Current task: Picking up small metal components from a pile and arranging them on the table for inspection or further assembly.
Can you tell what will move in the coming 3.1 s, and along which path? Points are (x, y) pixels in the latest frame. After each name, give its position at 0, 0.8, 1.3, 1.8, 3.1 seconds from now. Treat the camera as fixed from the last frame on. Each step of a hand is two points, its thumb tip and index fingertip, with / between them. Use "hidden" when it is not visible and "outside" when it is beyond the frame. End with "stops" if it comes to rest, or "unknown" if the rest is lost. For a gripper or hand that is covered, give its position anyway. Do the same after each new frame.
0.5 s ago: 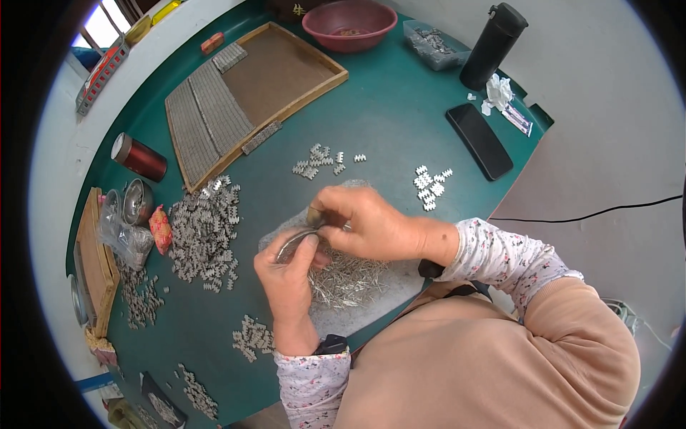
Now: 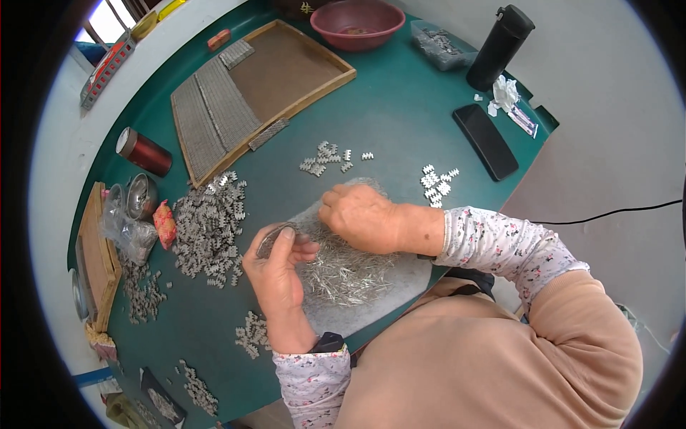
curved metal watch band: (272, 235) (283, 233) (297, 233) (279, 232) (279, 231)
left hand: (288, 229)/(291, 226) (300, 229)/(304, 225) (311, 228)/(315, 221) (296, 227)/(302, 224) (299, 226)/(301, 222)
right hand: (342, 226)/(337, 220) (352, 215)/(343, 208) (329, 227)/(327, 216) (372, 208)/(369, 201) (354, 213)/(342, 211)

